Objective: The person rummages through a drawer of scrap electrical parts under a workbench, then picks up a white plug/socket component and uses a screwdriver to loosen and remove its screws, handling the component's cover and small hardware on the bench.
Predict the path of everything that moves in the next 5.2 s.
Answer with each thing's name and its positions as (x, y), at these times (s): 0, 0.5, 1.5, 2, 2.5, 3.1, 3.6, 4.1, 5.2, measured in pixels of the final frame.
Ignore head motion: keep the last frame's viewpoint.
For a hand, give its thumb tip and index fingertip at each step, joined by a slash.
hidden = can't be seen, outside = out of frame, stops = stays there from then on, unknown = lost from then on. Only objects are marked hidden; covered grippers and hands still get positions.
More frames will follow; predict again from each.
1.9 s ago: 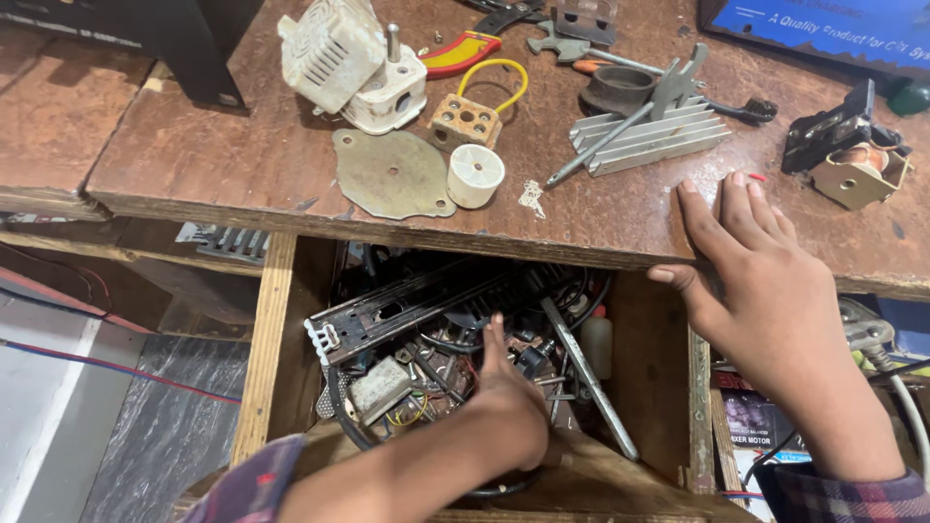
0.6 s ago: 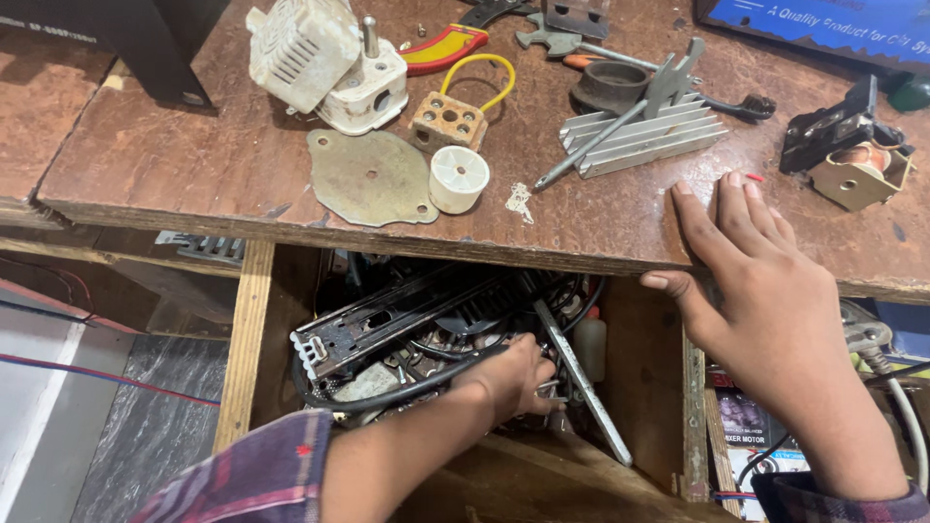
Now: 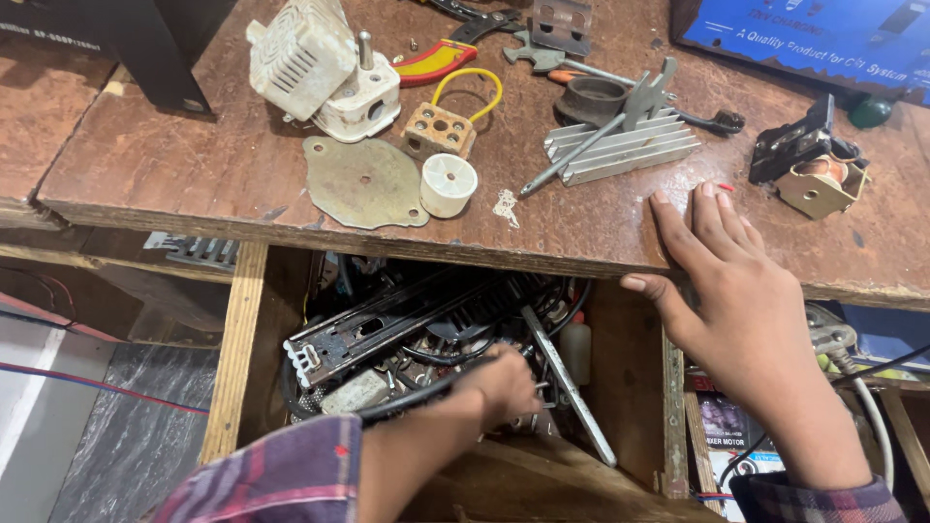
small brass socket tube: hidden hidden hidden hidden hidden hidden (670, 412) (670, 337) (678, 307)
thick black cable: (407, 400) (345, 315) (342, 310) (378, 364) outside stops
black metal drawer slide rail: (381, 324) (340, 342) (352, 339) (380, 343) stops
left hand: (499, 398)/(509, 395) (494, 351)/(500, 324) (509, 298)/(523, 261) (533, 376)/(551, 374) (527, 449)/(545, 449) (566, 456)/(583, 458) (643, 411)/(666, 396) (650, 323)/(662, 299) (629, 272)/(658, 275)
right hand: (641, 282)/(660, 198) (649, 287)/(673, 204) (643, 278)/(662, 196) (642, 286)/(665, 201) (646, 288)/(674, 201) (664, 284)/(686, 197) (666, 294)/(690, 206) (678, 290)/(689, 214) (719, 299)/(691, 231)

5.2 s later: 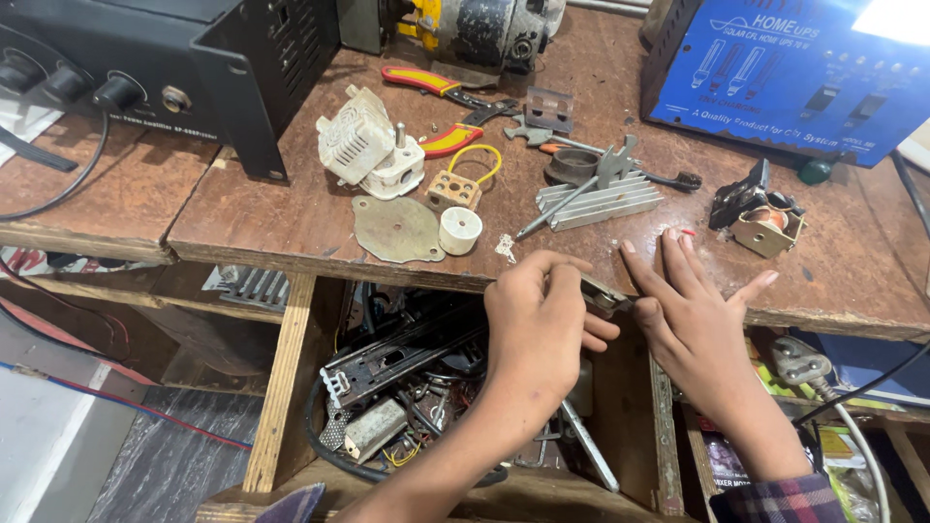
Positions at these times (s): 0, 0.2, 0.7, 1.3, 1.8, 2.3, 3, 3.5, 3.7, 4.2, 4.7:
small white plastic cylinder: (459, 230) (459, 230) (459, 230) (459, 230) (459, 230) (459, 230) (459, 230) (459, 230) (446, 208) (448, 212) (454, 225)
small brass socket tube: (604, 293) (613, 291) (617, 282) (628, 286) (632, 288) (646, 283) (651, 231) hidden hidden hidden hidden
terminal block with yellow wire loop: (453, 190) (453, 190) (453, 190) (453, 190) (453, 190) (453, 190) (453, 190) (453, 190) (452, 170) (454, 181) (468, 194)
left hand: (568, 268)/(592, 273) (581, 262)/(605, 266) (595, 294)/(611, 275) (641, 306)/(608, 291) (636, 301)/(627, 300) (646, 299)/(638, 283) (635, 248)/(649, 212) (532, 168)/(531, 137) (517, 179)/(510, 133) (525, 189)/(527, 149) (537, 199)/(544, 163)
right hand: (643, 295)/(627, 250) (637, 310)/(629, 248) (647, 292)/(630, 242) (660, 287)/(632, 246) (661, 289)/(644, 242) (669, 287)/(650, 237) (678, 273)/(663, 234) (654, 237)/(630, 222) (636, 230)/(617, 220) (628, 241)/(617, 230) (600, 288)/(630, 232)

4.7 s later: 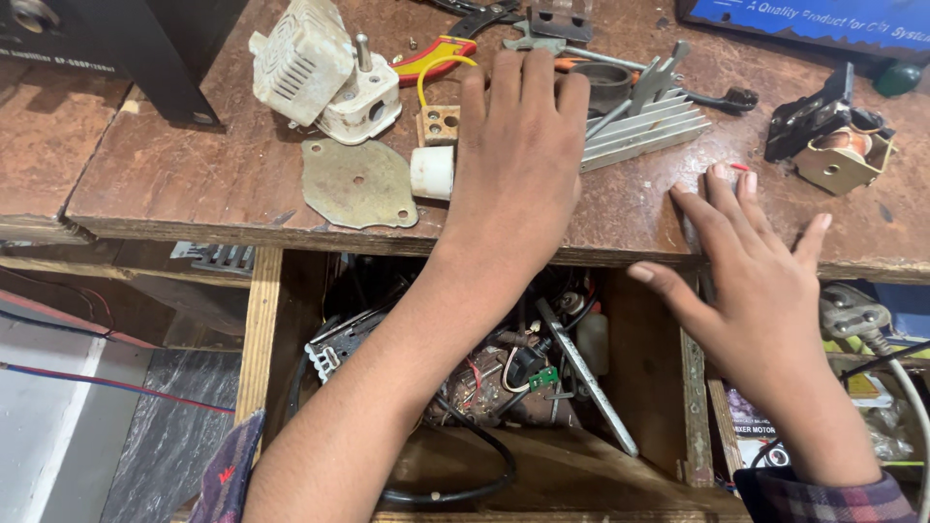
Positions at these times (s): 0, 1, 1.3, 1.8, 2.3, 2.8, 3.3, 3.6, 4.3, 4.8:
short dark metal rod: hidden hidden hidden hidden (564, 411) (565, 369) (600, 359) (540, 335) hidden hidden
left hand: (550, 145)/(562, 90) (513, 437)/(532, 440) (505, 430)/(518, 424) (478, 441)/(485, 438) (517, 392)/(523, 379) (520, 371)/(529, 358) (533, 380)/(545, 353) (490, 357)/(506, 330) (428, 340)/(428, 293) (573, 415)/(603, 406)
right hand: (640, 271)/(683, 188) (667, 316)/(716, 207) (663, 314)/(716, 206) (660, 316)/(714, 206) (664, 311)/(719, 207) (633, 357)/(724, 211) (626, 373)/(727, 212) (632, 356)/(723, 212) (629, 341)/(720, 211) (626, 333)/(710, 203)

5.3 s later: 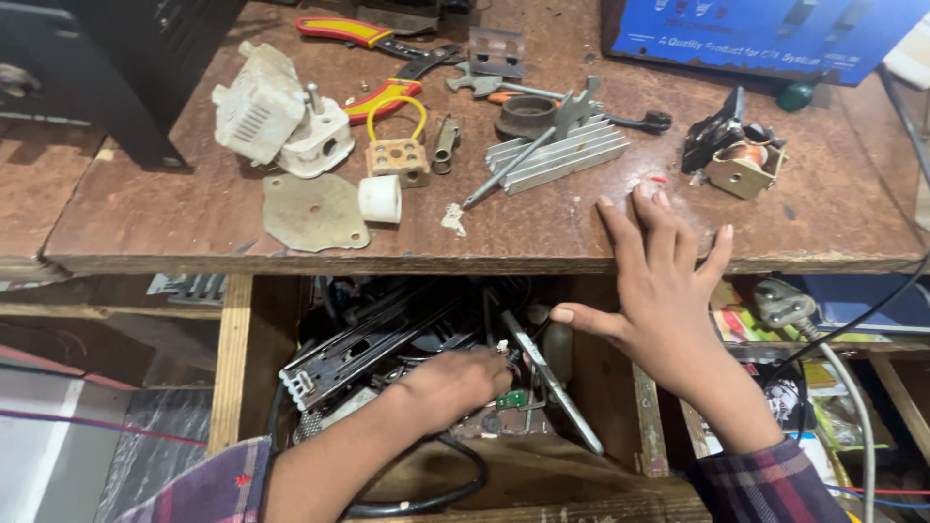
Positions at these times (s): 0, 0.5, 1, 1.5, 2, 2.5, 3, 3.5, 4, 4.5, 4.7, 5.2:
flat oval metal plate: (314, 212) (314, 212) (314, 212) (314, 212) (314, 212) (314, 212) (314, 212) (284, 213) (291, 207) (383, 311) (385, 350) (390, 446)
small green circuit board: (511, 398) (471, 401) (437, 403) stops
left hand: (483, 397)/(498, 390) (458, 429)/(484, 430) (501, 444)/(516, 437) (499, 439)/(511, 425) (422, 420)/(439, 413) (449, 495)/(451, 476) (472, 465)/(489, 446) (415, 215)/(364, 122) (413, 239)/(348, 176) (388, 351)/(385, 315) (425, 411)/(424, 389) (272, 131)/(197, 50)
right hand: (553, 317)/(611, 203) (551, 319)/(605, 208) (546, 312)/(604, 205) (542, 306)/(595, 207) (541, 296)/(596, 203) (592, 294)/(599, 208) (608, 288)/(609, 207) (613, 280)/(613, 204) (615, 287)/(616, 207) stops

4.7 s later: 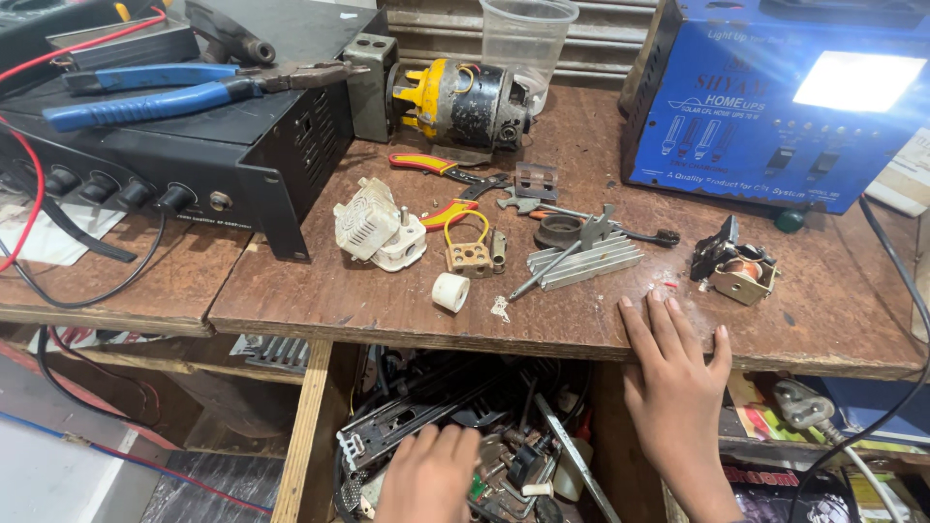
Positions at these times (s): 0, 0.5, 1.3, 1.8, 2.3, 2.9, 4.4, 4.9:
flat oval metal plate: (439, 405) (435, 491) (435, 491) (435, 491) (435, 491) hidden hidden hidden
white vented plastic cover: (366, 219) (364, 213) (529, 405) (501, 492) stops
small white plastic cylinder: (450, 291) (450, 291) (450, 291) (450, 291) (499, 337) hidden (499, 501) (499, 501)
left hand: (461, 473)/(462, 452) (385, 235)/(348, 187) (514, 471)/(527, 407) (463, 371)/(473, 326) (495, 370)/(491, 329) (558, 383)/(581, 334) (562, 287)/(555, 252) (570, 261)/(544, 242)

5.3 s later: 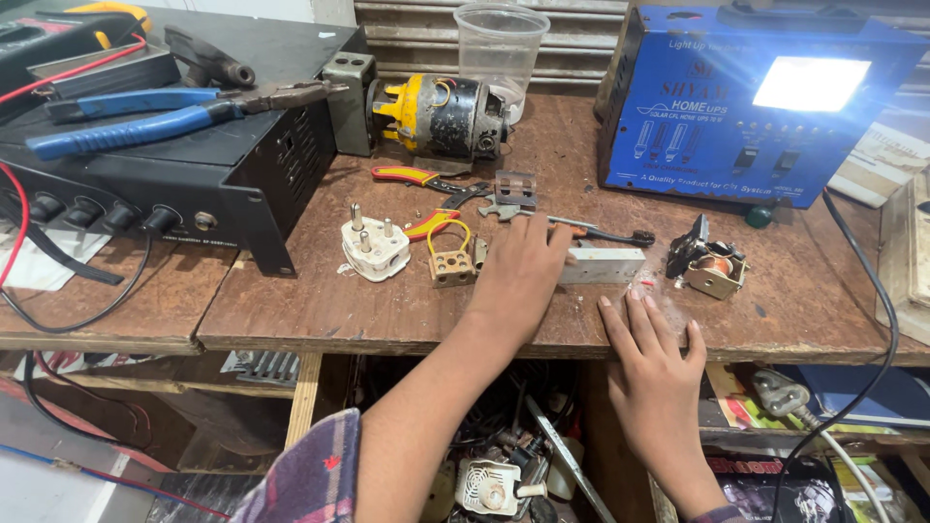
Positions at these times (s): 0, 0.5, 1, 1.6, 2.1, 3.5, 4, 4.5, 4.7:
finned aluminium heat sink: (596, 266) (589, 272) (545, 460) hidden hidden (469, 480) stops
copper coil relay in metal bracket: (708, 261) (708, 261) (708, 261) (708, 261) (714, 262) (516, 453) (500, 471) stops
left hand: (552, 264)/(556, 242) (548, 285)/(544, 249) (490, 462)/(490, 428) (691, 348)/(707, 315) (694, 280)/(702, 258) (483, 470)/(485, 459) outside/(485, 519) outside/(464, 503) (465, 517)/(445, 485)
right hand: (616, 366)/(607, 301) (617, 367)/(606, 301) (613, 362)/(611, 297) (609, 351)/(615, 291) (612, 346)/(614, 297) (621, 361)/(606, 298) (628, 357)/(607, 290) (622, 342)/(616, 288) (622, 344)/(617, 288)

